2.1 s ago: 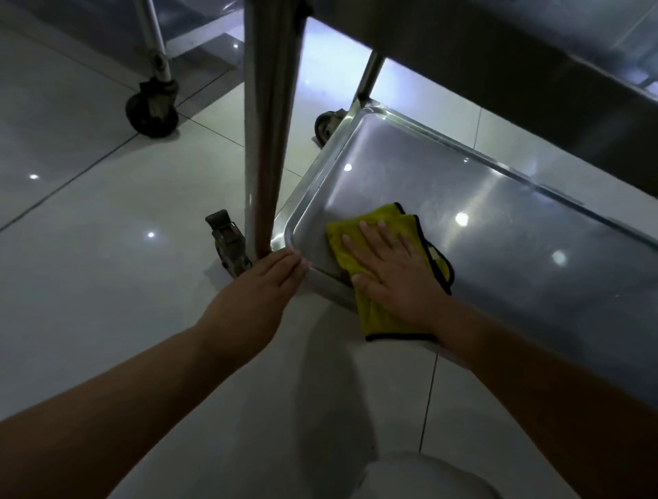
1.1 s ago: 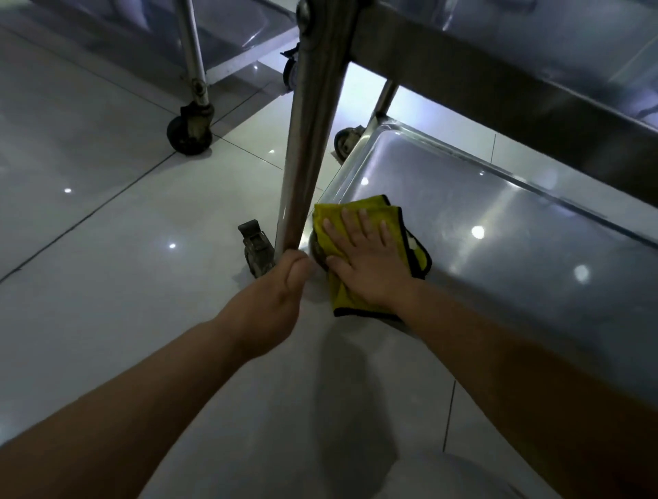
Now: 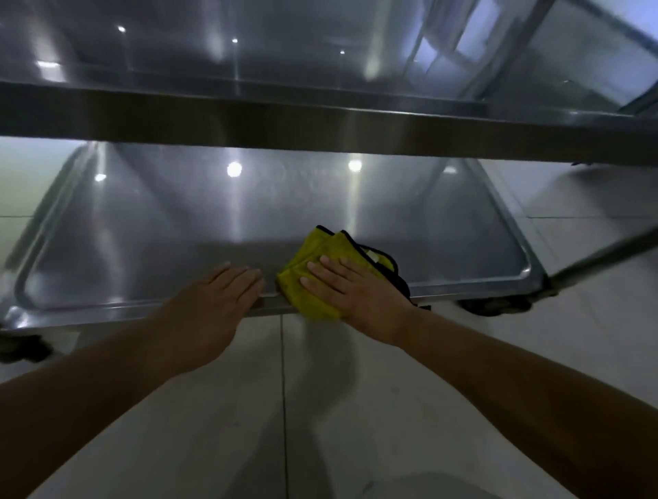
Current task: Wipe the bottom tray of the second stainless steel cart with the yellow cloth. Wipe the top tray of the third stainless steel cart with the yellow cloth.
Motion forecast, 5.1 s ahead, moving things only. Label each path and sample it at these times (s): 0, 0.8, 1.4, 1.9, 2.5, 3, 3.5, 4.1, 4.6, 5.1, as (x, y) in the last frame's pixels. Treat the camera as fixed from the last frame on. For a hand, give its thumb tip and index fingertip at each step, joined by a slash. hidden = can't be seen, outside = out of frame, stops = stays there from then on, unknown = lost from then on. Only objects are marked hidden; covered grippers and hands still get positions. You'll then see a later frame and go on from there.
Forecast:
yellow cloth with black trim: (339, 274) (507, 267) (549, 323) hidden hidden hidden hidden hidden hidden hidden
left hand: (225, 310)/(241, 280) (380, 314)/(402, 280) (430, 353)/(474, 293) unknown
right hand: (341, 309)/(307, 275) (499, 318)/(490, 264) (570, 350)/(545, 287) unknown

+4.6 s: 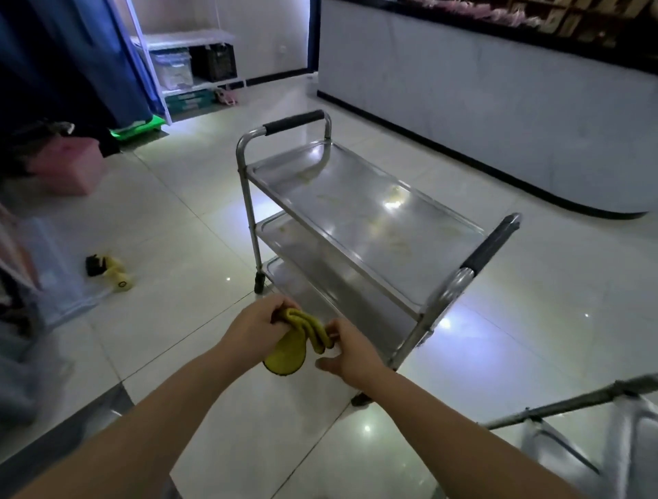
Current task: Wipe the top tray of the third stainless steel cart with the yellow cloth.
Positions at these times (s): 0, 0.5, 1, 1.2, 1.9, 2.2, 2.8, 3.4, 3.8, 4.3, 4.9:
yellow cloth with black trim: (295, 339) (309, 256) (371, 260) (392, 253) (402, 274) (405, 273) (453, 235) (452, 215) (414, 229) (371, 248) (386, 223)
left hand: (288, 320)/(300, 313) (302, 233)/(309, 230) (369, 237)/(372, 238) (389, 233)/(394, 235) (374, 221)/(391, 210) (372, 225)/(399, 211) (379, 227)/(406, 205) (375, 224)/(400, 202) (359, 220)/(388, 200) (345, 208)/(366, 190) (338, 205)/(360, 185)
right hand: (314, 362)/(321, 334) (340, 272)/(335, 269) (407, 264)/(407, 257) (422, 260)/(423, 254) (389, 261)/(412, 269) (389, 262)/(417, 266) (440, 224)/(466, 229) (435, 209)/(452, 203) (399, 225)/(416, 219) (360, 235)/(384, 246) (384, 208)/(410, 220)

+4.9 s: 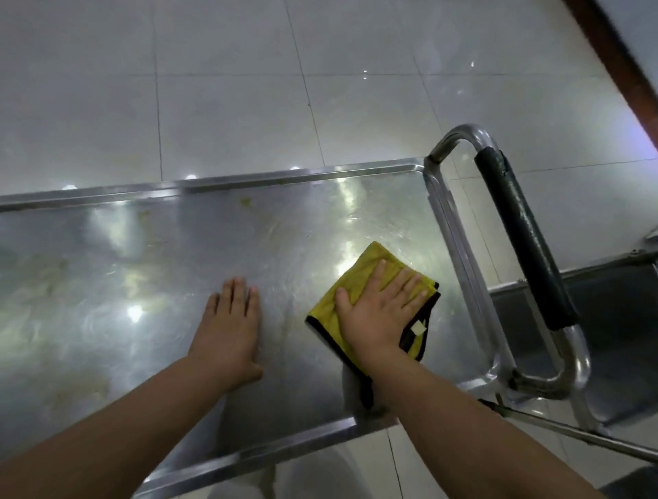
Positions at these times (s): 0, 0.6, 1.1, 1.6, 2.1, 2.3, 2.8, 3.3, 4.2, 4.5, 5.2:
yellow cloth with black trim: (374, 312) (345, 196) (342, 249) (348, 375) (309, 358) (303, 300) (279, 209) (266, 229) (251, 419) (240, 374) (218, 217)
left hand: (267, 363)/(251, 279) (268, 347)/(247, 271) (269, 353)/(248, 274) (258, 361)/(242, 280) (158, 394)/(167, 292) (159, 389)/(164, 290) (164, 375)/(167, 279) (168, 378)/(172, 281) (102, 402)/(86, 313) (93, 396)/(78, 310) (94, 369)/(66, 291)
right hand: (342, 287)/(387, 261) (313, 178)/(353, 151) (305, 259)/(310, 213) (310, 360)/(344, 319) (281, 320)/(332, 298) (273, 272)/(319, 247) (241, 199)/(268, 160) (233, 246)/(227, 204) (213, 392)/(265, 353) (212, 335)/(263, 310) (176, 197)/(217, 165)

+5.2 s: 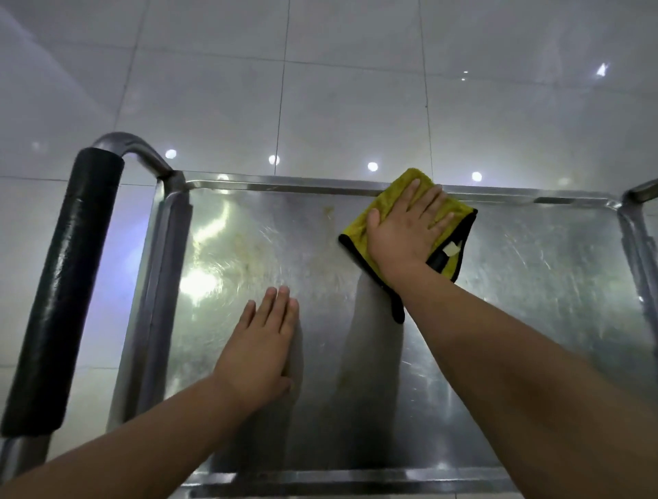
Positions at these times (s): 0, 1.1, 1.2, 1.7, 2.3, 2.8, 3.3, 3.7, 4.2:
yellow cloth with black trim: (409, 236) (366, 408) (353, 426) (329, 370) (314, 225) (300, 277) (261, 433) (272, 433) (266, 434)
left hand: (296, 365)/(292, 289) (263, 373)/(267, 296) (219, 373)/(225, 310) (178, 391)/(191, 317) (183, 368)/(189, 299) (180, 381)/(192, 303) (170, 393)/(180, 320) (232, 423)/(273, 388) (110, 348)/(139, 312)
right hand: (375, 209)/(420, 183) (324, 388)/(360, 346) (316, 399)/(360, 366) (302, 328)/(353, 311) (273, 208)/(303, 170) (261, 287)/(261, 240) (220, 426)/(242, 364) (333, 445)/(359, 401) (240, 413)/(252, 363)

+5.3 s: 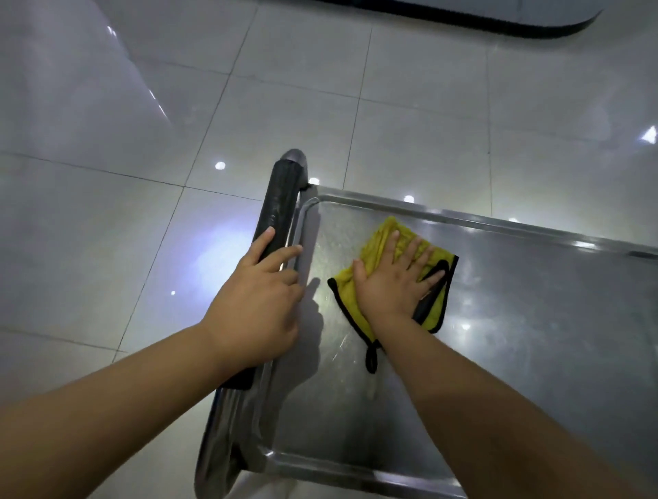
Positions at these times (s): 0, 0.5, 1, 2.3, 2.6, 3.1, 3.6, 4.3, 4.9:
yellow cloth with black trim: (394, 283) (380, 260) (371, 385) (336, 233) (338, 260) (316, 394) (306, 471) (386, 476) outside
left hand: (296, 319)/(291, 308) (290, 312)/(290, 309) (294, 298)/(295, 299) (271, 282)/(263, 219) (276, 283)/(266, 218) (277, 301)/(260, 236) (262, 339)/(264, 296) (242, 480)/(250, 428) (239, 475)/(251, 447)
right hand: (358, 257)/(398, 231) (340, 257)/(347, 216) (324, 379)/(344, 329) (297, 229)/(313, 187) (297, 267)/(303, 224) (273, 403)/(275, 347) outside/(260, 461) outside/(344, 476) outside/(467, 486)

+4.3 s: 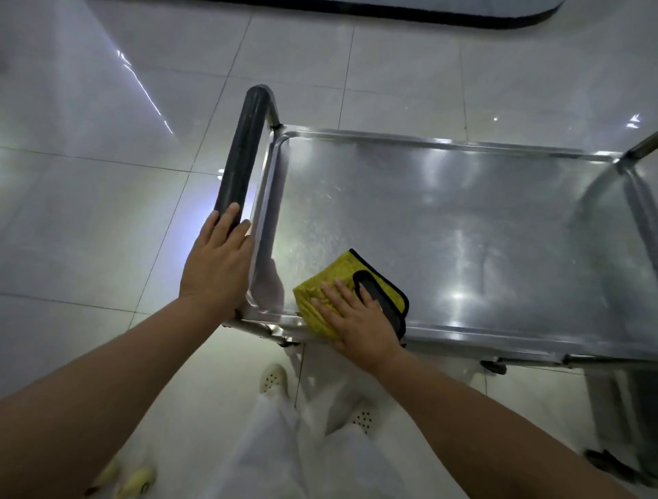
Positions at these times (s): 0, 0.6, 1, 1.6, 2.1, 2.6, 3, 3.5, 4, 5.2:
yellow cloth with black trim: (351, 299) (450, 319) (324, 298) (393, 289) (405, 281) (293, 251) (383, 242) (412, 238) (297, 206) (354, 192)
left hand: (239, 270)/(243, 236) (237, 268)/(245, 249) (238, 252)/(245, 252) (236, 258)/(245, 247) (247, 262)/(250, 246) (246, 242)/(246, 247) (247, 289)/(250, 251) (249, 189)/(270, 182) (247, 168)/(258, 182) (257, 187)/(261, 182)
right hand: (329, 340)/(319, 303) (422, 347)/(413, 305) (298, 351)/(288, 306) (362, 296)/(366, 259) (364, 271)/(392, 240) (259, 251)/(262, 217) (347, 237)/(355, 207) (377, 226)/(393, 205) (263, 207)/(264, 181) (324, 183)/(331, 162)

